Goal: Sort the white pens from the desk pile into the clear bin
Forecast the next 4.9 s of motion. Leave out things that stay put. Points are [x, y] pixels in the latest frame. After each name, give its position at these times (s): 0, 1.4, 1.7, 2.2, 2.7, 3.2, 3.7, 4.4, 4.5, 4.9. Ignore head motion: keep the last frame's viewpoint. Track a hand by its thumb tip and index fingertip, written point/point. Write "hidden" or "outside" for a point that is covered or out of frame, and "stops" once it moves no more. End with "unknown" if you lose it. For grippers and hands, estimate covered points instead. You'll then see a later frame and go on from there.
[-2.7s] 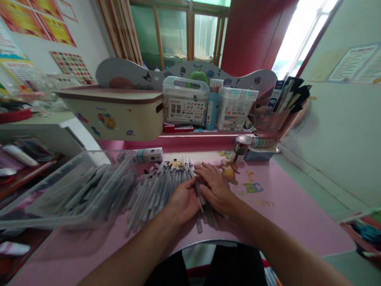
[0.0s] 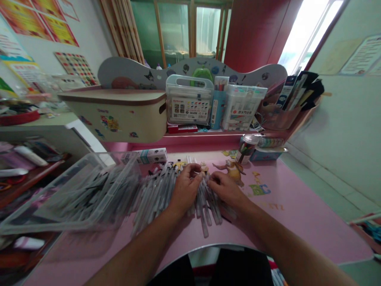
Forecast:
translucent white pen: [205, 184] [200, 175] [200, 176] [201, 176] [202, 176] [202, 175] [202, 175] [201, 175] stops
left hand: [203, 174]/[203, 168] [207, 175]/[208, 177] [207, 175]/[207, 178] [208, 176]/[208, 179] [207, 174]/[207, 177] [208, 173]/[207, 178] [208, 173]/[206, 177] stops
right hand: [208, 182]/[212, 186] [207, 181]/[198, 183] [207, 182]/[201, 185] [206, 185]/[200, 186] [205, 182]/[198, 186] [205, 181]/[202, 190] [207, 181]/[203, 188] [208, 184]/[206, 189] [207, 184]/[205, 187] [207, 182]/[202, 190]

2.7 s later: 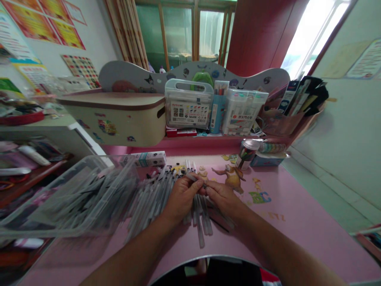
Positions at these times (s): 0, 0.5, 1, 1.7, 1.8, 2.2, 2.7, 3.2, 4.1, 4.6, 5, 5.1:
translucent white pen: [199, 182] [199, 181] [199, 181] [198, 181] [198, 181] [196, 179] [191, 174] [193, 197] [197, 179] stops
left hand: [205, 180]/[204, 183] [205, 180]/[205, 185] [205, 180]/[204, 183] [206, 181]/[204, 184] [206, 181]/[204, 184] [203, 179]/[202, 182] [197, 173]/[194, 170] [205, 190]/[208, 185] [197, 172]/[201, 177] stops
right hand: [203, 188]/[195, 192] [202, 188]/[199, 197] [204, 188]/[200, 195] [205, 191]/[203, 196] [204, 191]/[202, 194] [204, 189]/[199, 196] [207, 185]/[203, 180] [212, 178]/[217, 188] [213, 175]/[213, 185] [211, 177]/[213, 186] [211, 177]/[212, 185] [209, 180]/[212, 186]

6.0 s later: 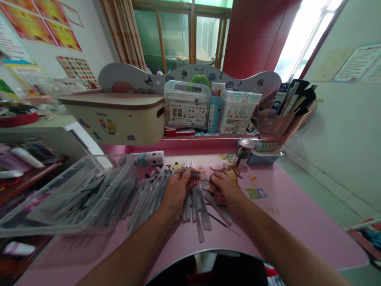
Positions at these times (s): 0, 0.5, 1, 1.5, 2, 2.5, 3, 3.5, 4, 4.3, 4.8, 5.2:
translucent white pen: [194, 175] [173, 168] [191, 183] [195, 196] [200, 197] [195, 199] [147, 148] hidden hidden hidden hidden hidden
translucent white pen: hidden hidden hidden hidden hidden hidden hidden hidden hidden [206, 194] [207, 184] [196, 177]
left hand: [192, 168]/[197, 172] [174, 162]/[180, 163] [193, 170]/[194, 176] [198, 183]/[201, 176] [202, 185]/[208, 178] [198, 180]/[201, 176] [156, 155]/[158, 152] unknown
right hand: [209, 177]/[213, 183] [210, 177]/[216, 181] [208, 182]/[208, 181] [214, 179]/[211, 174] [207, 193]/[197, 166] [215, 185]/[210, 161] [210, 184]/[208, 186] [205, 191]/[204, 190] [205, 190]/[205, 192] [201, 192]/[203, 192] [206, 186]/[207, 187] [203, 183]/[202, 188]

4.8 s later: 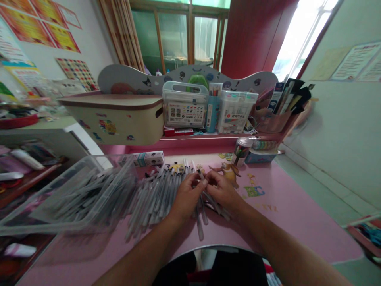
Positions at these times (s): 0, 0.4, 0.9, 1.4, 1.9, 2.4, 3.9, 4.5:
translucent white pen: [205, 183] [195, 176] [196, 175] [194, 174] [194, 173] [193, 173] [189, 171] [192, 174]
left hand: [207, 181]/[203, 175] [192, 169]/[192, 170] [202, 173]/[201, 175] [200, 173]/[200, 174] [199, 171]/[198, 173] [196, 169]/[195, 171] [193, 168]/[197, 171] [192, 171]/[196, 171]
right hand: [204, 184]/[206, 185] [202, 181]/[201, 186] stops

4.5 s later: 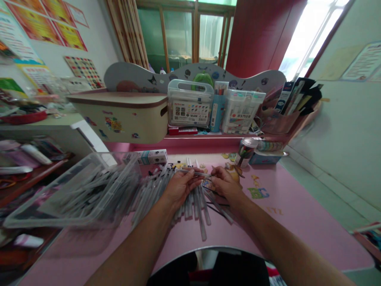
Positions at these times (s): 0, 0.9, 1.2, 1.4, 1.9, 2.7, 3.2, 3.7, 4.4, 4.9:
translucent white pen: [195, 173] [195, 174] [192, 173] [190, 171] [168, 165] [192, 182] [200, 194] [202, 193] [150, 151] hidden
left hand: [195, 170]/[199, 171] [196, 169]/[199, 170] [195, 168]/[197, 170] [198, 168]/[200, 171] [174, 157]/[175, 158] [190, 172]/[192, 173] [207, 189]/[208, 177] [205, 190]/[206, 169] [167, 161]/[166, 155] unknown
right hand: [210, 174]/[212, 178] [209, 177]/[211, 178] [212, 181]/[215, 175] [215, 180]/[215, 175] [214, 170]/[218, 175] [210, 174]/[207, 177] [214, 178]/[205, 171] [206, 182]/[198, 176] [213, 181]/[210, 181] [217, 200]/[219, 204]

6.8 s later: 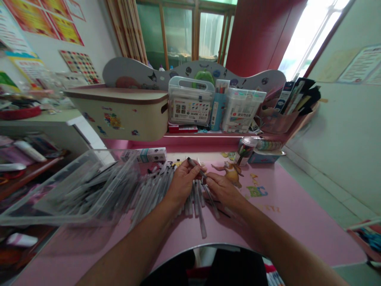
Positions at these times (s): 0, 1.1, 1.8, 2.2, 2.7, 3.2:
translucent white pen: [197, 169] [198, 171] [190, 184] [193, 187] [193, 169] [193, 170]
left hand: [202, 166]/[200, 166] [201, 166]/[198, 167] [199, 167]/[195, 162] [206, 179]/[208, 177] [199, 165]/[201, 168] [198, 166]/[200, 169]
right hand: [204, 179]/[201, 186] [203, 181]/[197, 181] [211, 179]/[208, 177] [210, 173]/[216, 184] [211, 173]/[215, 176] [210, 173]/[214, 179]

